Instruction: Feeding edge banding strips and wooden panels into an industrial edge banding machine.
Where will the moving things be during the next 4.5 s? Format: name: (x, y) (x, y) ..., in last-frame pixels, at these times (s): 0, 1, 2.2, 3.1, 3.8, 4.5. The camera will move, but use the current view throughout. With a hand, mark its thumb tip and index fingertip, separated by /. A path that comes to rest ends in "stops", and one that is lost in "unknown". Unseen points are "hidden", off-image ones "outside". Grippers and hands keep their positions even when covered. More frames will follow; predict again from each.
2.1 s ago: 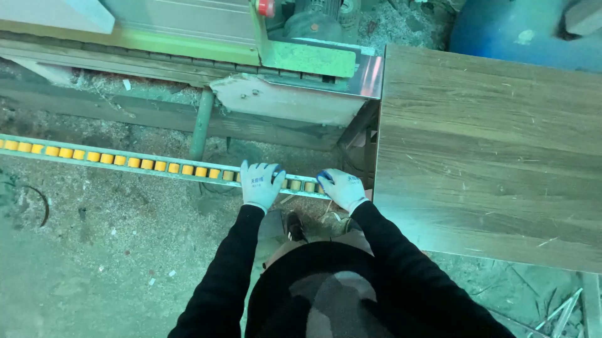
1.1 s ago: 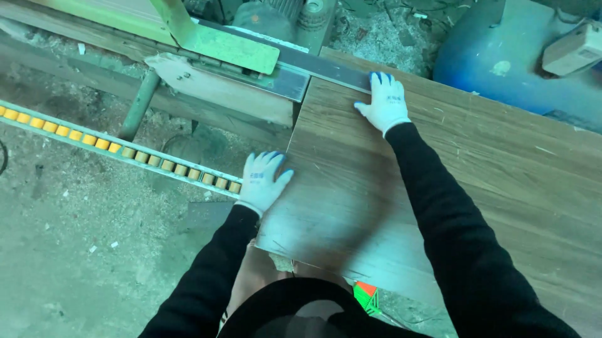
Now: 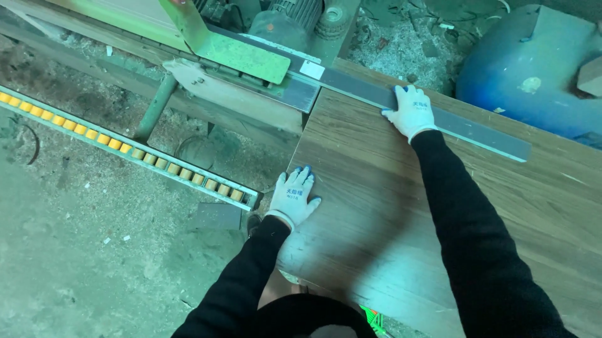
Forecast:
long narrow dark gray panel strip with white label: (362, 90) (410, 106) (472, 148) (233, 197) outside outside
left hand: (321, 199)/(313, 177) (323, 194)/(315, 175) (321, 193)/(313, 180) (131, 176)/(146, 177) outside outside
right hand: (383, 109)/(396, 87) (339, 97)/(356, 73) (418, 145)/(424, 120) (247, 211)/(240, 189) outside/(16, 268) outside

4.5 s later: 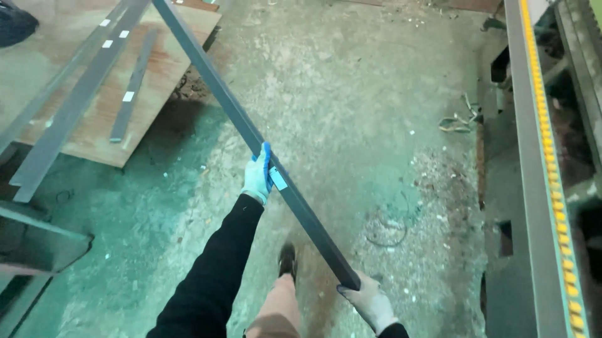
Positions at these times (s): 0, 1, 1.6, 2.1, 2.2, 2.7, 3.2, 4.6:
long narrow dark gray panel strip with white label: (246, 130) outside outside outside outside outside outside outside
left hand: (266, 144)/(268, 153) outside outside outside outside outside outside outside
right hand: (341, 288)/(342, 277) (338, 4)/(347, 13) outside outside outside outside outside outside

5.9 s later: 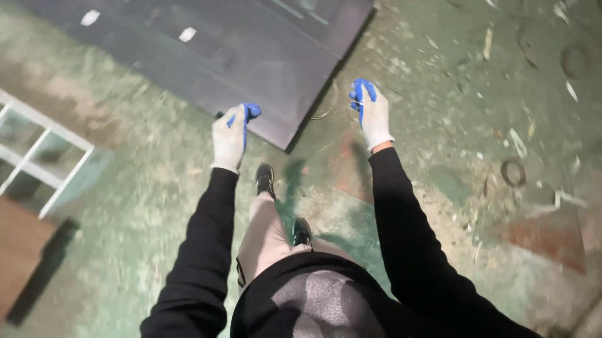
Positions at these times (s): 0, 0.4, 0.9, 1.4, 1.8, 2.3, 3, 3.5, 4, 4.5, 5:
left hand: (246, 105)/(257, 106) (118, 305)/(135, 289) outside outside outside outside outside outside outside outside outside
right hand: (360, 84)/(357, 79) (193, 192)/(191, 187) outside outside outside outside outside outside outside outside outside

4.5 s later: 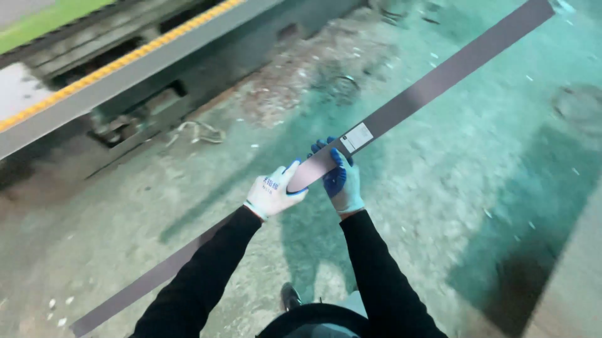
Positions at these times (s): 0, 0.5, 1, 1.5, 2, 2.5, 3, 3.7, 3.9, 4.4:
long dark gray panel strip with white label: (306, 175) (69, 151) outside outside outside outside outside outside outside outside
left hand: (306, 194)/(299, 162) (83, 247)/(58, 249) outside outside outside outside outside outside outside outside
right hand: (333, 146)/(330, 139) (107, 105)/(103, 113) outside outside outside outside outside outside outside outside

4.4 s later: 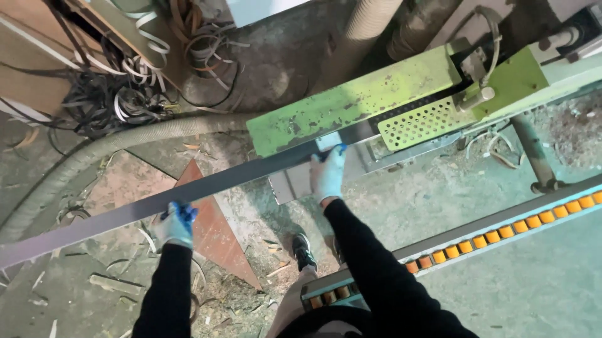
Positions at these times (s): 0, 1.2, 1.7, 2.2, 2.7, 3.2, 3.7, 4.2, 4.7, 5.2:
long dark gray panel strip with white label: (221, 182) (249, 171) (249, 171) hidden hidden hidden hidden hidden hidden hidden
left hand: (173, 196)/(174, 201) (331, 205)/(331, 209) (405, 250)/(392, 239) (549, 220)/(538, 195) outside outside outside outside outside outside
right hand: (312, 154)/(344, 144) (430, 209)/(434, 194) (437, 232)/(438, 214) outside outside outside outside outside outside outside

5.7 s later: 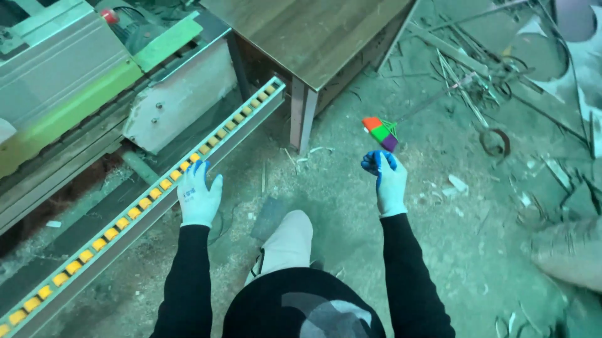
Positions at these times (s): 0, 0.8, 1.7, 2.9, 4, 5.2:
left hand: (220, 173)/(208, 163) (291, 82)/(269, 84) (282, 82)/(265, 89) (266, 98)/(250, 111) stops
right hand: (378, 152)/(370, 154) (300, 50)/(296, 48) (300, 66)/(279, 53) (294, 60)/(276, 49) stops

